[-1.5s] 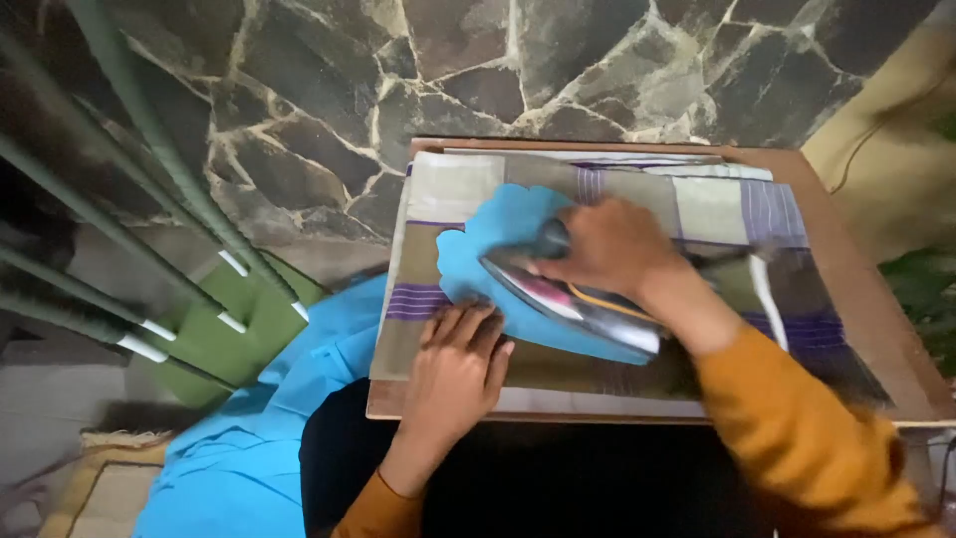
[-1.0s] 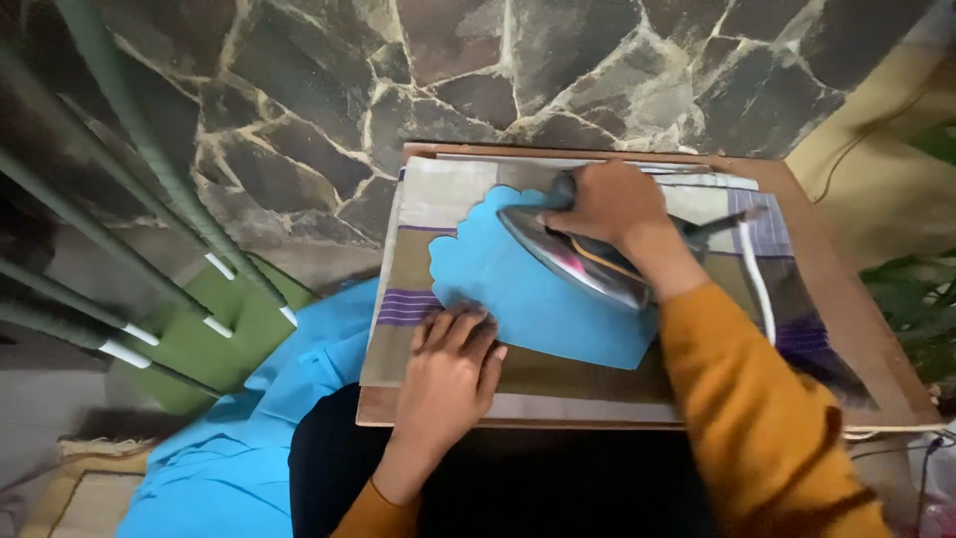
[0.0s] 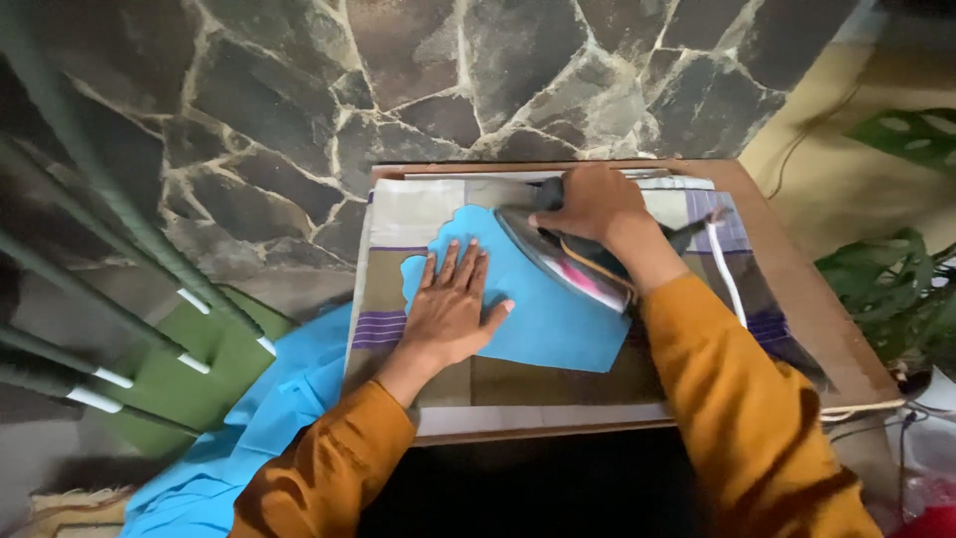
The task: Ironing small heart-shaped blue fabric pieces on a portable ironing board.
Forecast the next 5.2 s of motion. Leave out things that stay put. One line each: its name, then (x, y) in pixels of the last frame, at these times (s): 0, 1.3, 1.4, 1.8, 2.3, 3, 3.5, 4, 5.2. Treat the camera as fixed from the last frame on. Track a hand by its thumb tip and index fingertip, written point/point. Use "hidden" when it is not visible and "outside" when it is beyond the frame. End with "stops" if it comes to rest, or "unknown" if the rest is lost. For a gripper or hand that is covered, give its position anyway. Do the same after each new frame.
electric clothes iron: (580, 254) (533, 251) (529, 251) (544, 301) (525, 294) (519, 336) (569, 269) (621, 317) (655, 263)
left hand: (508, 300)/(483, 255) (420, 277)/(399, 240) (405, 274)/(393, 240) (392, 272)/(386, 247) (387, 272)/(388, 255) (361, 251)/(368, 249) (482, 301)/(464, 256) (485, 306)/(461, 262) (477, 292)/(455, 249)
right hand: (533, 216)/(574, 199) (481, 220)/(523, 201) (484, 222)/(520, 201) (490, 279)/(528, 254) (475, 275)/(509, 249) (468, 332)/(490, 298) (524, 235)/(566, 218) (558, 292)/(606, 274) (619, 218)/(652, 203)

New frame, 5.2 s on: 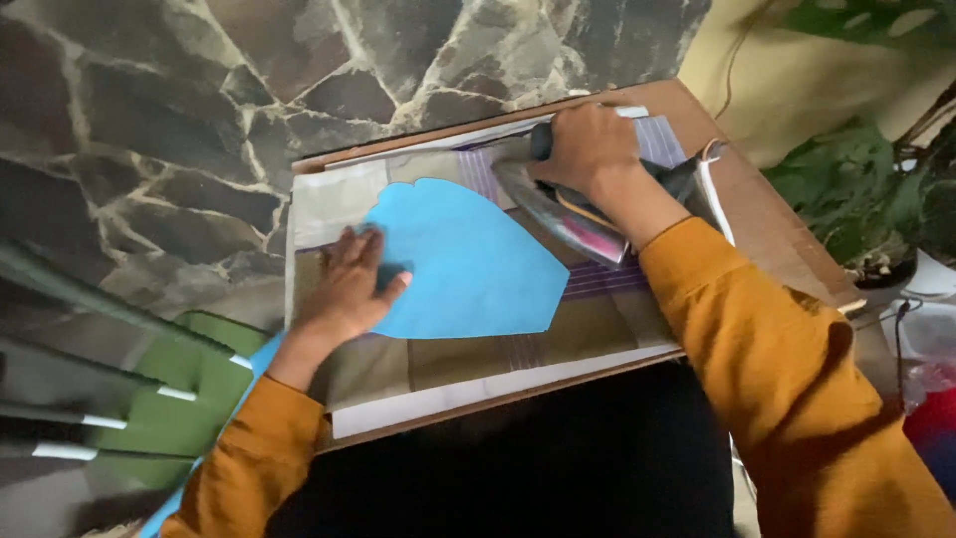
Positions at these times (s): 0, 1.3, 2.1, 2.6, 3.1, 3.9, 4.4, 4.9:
electric clothes iron: (583, 206) (631, 205) (617, 210) (559, 238) (454, 241) (551, 286) (554, 271) (558, 270)
scalloped blue fabric piece: (460, 262) (461, 129) (453, 305) (408, 314) stops
left hand: (407, 275)/(381, 235) (409, 58)/(404, 17) (378, 371)/(386, 359) (349, 415)/(375, 384) (358, 412)/(371, 394) (349, 413)/(363, 396) stops
right hand: (535, 168)/(569, 145) (574, 161)/(614, 134) (573, 172)/(609, 150) (510, 224)/(534, 202) (415, 240)/(433, 201) (543, 306)/(559, 291) (549, 285)/(557, 263) (549, 281)/(554, 255)

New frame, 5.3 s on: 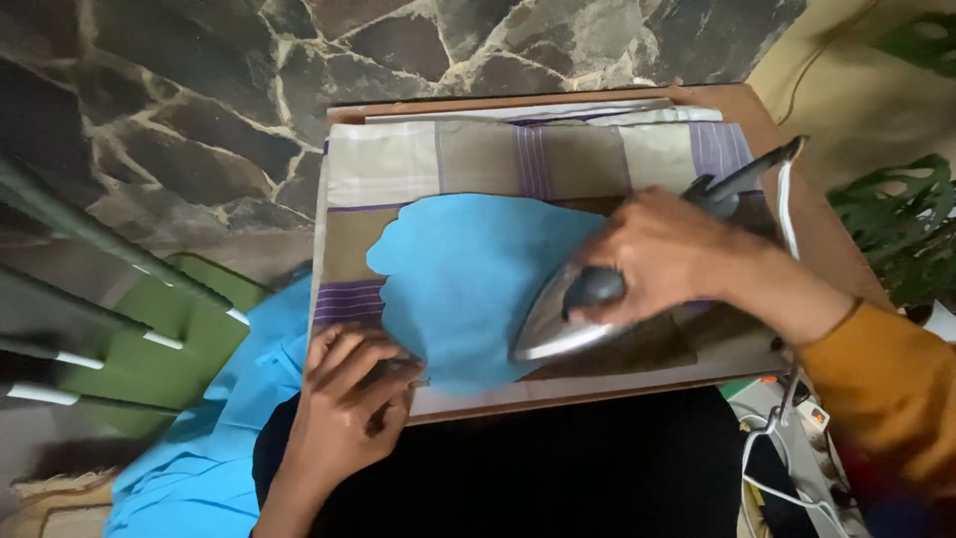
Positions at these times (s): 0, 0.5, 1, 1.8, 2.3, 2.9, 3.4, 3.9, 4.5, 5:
electric clothes iron: (605, 299) (538, 319) (510, 295) (481, 261) (481, 282) (475, 341) (596, 323) (560, 286) (489, 231) (525, 209)
left hand: (399, 391)/(417, 375) (349, 382)/(363, 366) (326, 366)/(341, 352) (412, 390)/(409, 357) (397, 382)/(392, 383) (320, 362)/(326, 313) (404, 310)/(391, 271) (441, 322)/(401, 271) (443, 325)/(394, 276) (443, 328)/(396, 278)
right hand: (585, 308)/(587, 282) (496, 336)/(525, 285) (462, 302)/(499, 251) (419, 248)/(476, 213) (415, 270)/(465, 240) (417, 355)/(453, 311) (554, 337)/(577, 312) (500, 284)/(541, 242) (427, 213)/(460, 174) (467, 183)/(516, 154)

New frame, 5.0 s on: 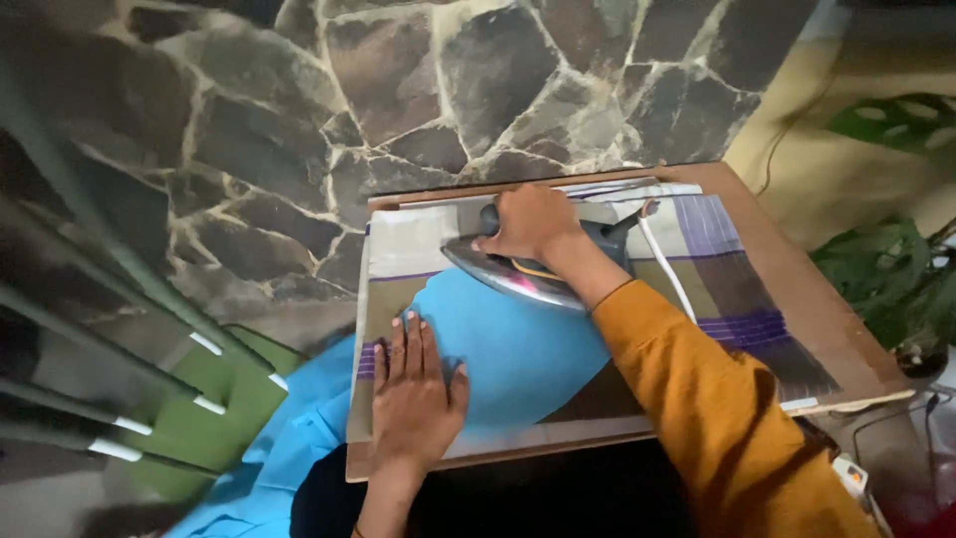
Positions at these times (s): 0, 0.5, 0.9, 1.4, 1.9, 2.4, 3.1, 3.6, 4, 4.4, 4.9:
electric clothes iron: (530, 266) (603, 278) (622, 311) (597, 336) (547, 340) (513, 374) (593, 347) (502, 289) (582, 279) (667, 264) (702, 256)
scalloped blue fabric piece: (505, 344) (505, 344) (505, 344) (505, 344) (505, 344) (505, 344) (505, 344) (505, 344) (505, 344) (525, 350) (556, 284)
left hand: (462, 369)/(421, 326) (462, 377)/(420, 327) (460, 375)/(426, 326) (454, 369)/(422, 326) (374, 350)/(376, 317) (327, 375)/(345, 354) (429, 381)/(414, 331) (453, 384)/(415, 312) (450, 382)/(416, 319) (450, 318)/(425, 279) (500, 204)/(494, 167)
right hand: (480, 246)/(521, 221) (560, 267)/(601, 242) (587, 315)/(612, 288) (566, 352)/(580, 327) (507, 343)/(531, 310) (476, 393)/(487, 351) (549, 350)/(579, 323) (451, 272)/(482, 246) (540, 253)/(579, 230) (627, 228)/(662, 215) (657, 225)/(699, 202)

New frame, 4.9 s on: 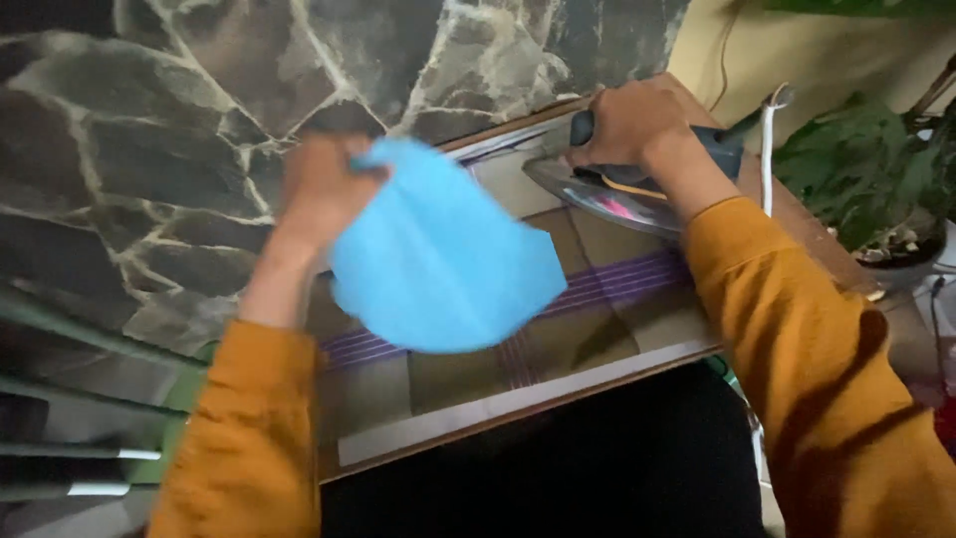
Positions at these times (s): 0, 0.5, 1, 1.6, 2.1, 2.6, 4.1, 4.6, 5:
electric clothes iron: (624, 182) (632, 185) (618, 177) (479, 264) (430, 266) (426, 344) (438, 284) (510, 229) (571, 218)
scalloped blue fabric piece: (441, 254) (477, 183) (465, 292) (454, 305) stops
left hand: (377, 179)/(366, 140) (417, 220)/(437, 222) (439, 382)/(446, 367) (390, 353)/(326, 313) (359, 361)/(304, 315) (274, 354)/(269, 319) (392, 418)/(380, 381) (443, 339)/(413, 305) (445, 349)/(410, 304)
right hand: (570, 160)/(612, 124) (585, 163)/(618, 124) (571, 147)/(610, 126) (434, 265)/(480, 225) (379, 274)/(430, 240) (386, 363)/(413, 322) (390, 284)/(431, 260) (460, 218)/(499, 188) (526, 221)/(564, 187)

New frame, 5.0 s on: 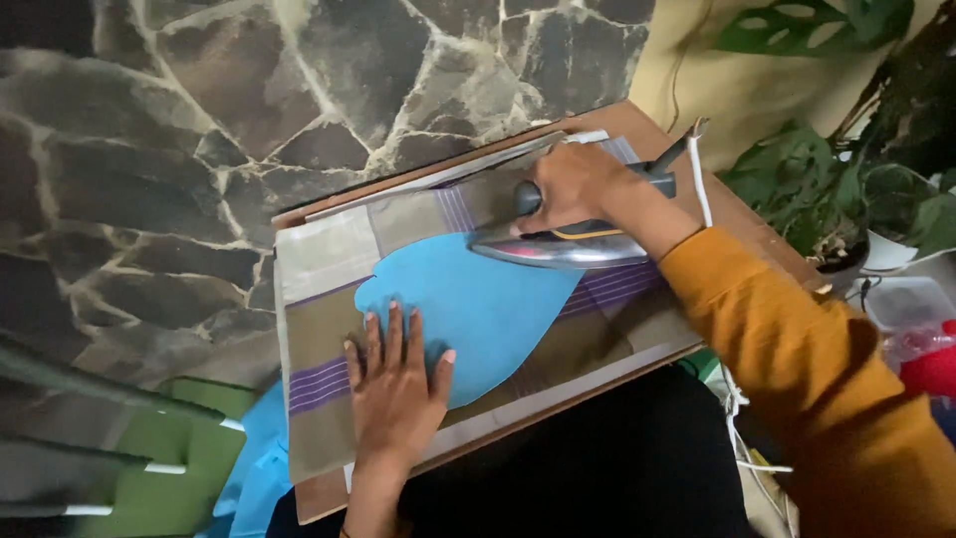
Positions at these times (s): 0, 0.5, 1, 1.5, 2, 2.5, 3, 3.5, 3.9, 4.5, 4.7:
electric clothes iron: (568, 227) (509, 346) (489, 290) (503, 248) (588, 202) (600, 198) (552, 291) (466, 290) (413, 278) (524, 226) (551, 216)
scalloped blue fabric piece: (475, 306) (475, 306) (475, 306) (475, 306) (475, 306) (475, 307) (446, 323) stops
left hand: (450, 357)/(412, 313) (360, 341)/(348, 311) (360, 345)/(338, 317) (429, 352)/(387, 316) (391, 308)/(363, 329) (383, 279)/(360, 287) (342, 269)/(340, 271) (292, 271)/(297, 272) (280, 267)/(291, 267) (356, 280)/(334, 287) (356, 287)/(342, 306)
right hand: (525, 230)/(560, 199) (482, 372)/(484, 324) (447, 301)/(472, 260) (457, 252)/(490, 213) (541, 184)/(572, 163) (541, 179)/(578, 158) (512, 315)/(530, 273) (413, 295)/(441, 250) (347, 269)/(379, 236) (475, 222)/(514, 187) (501, 206)/(537, 171)

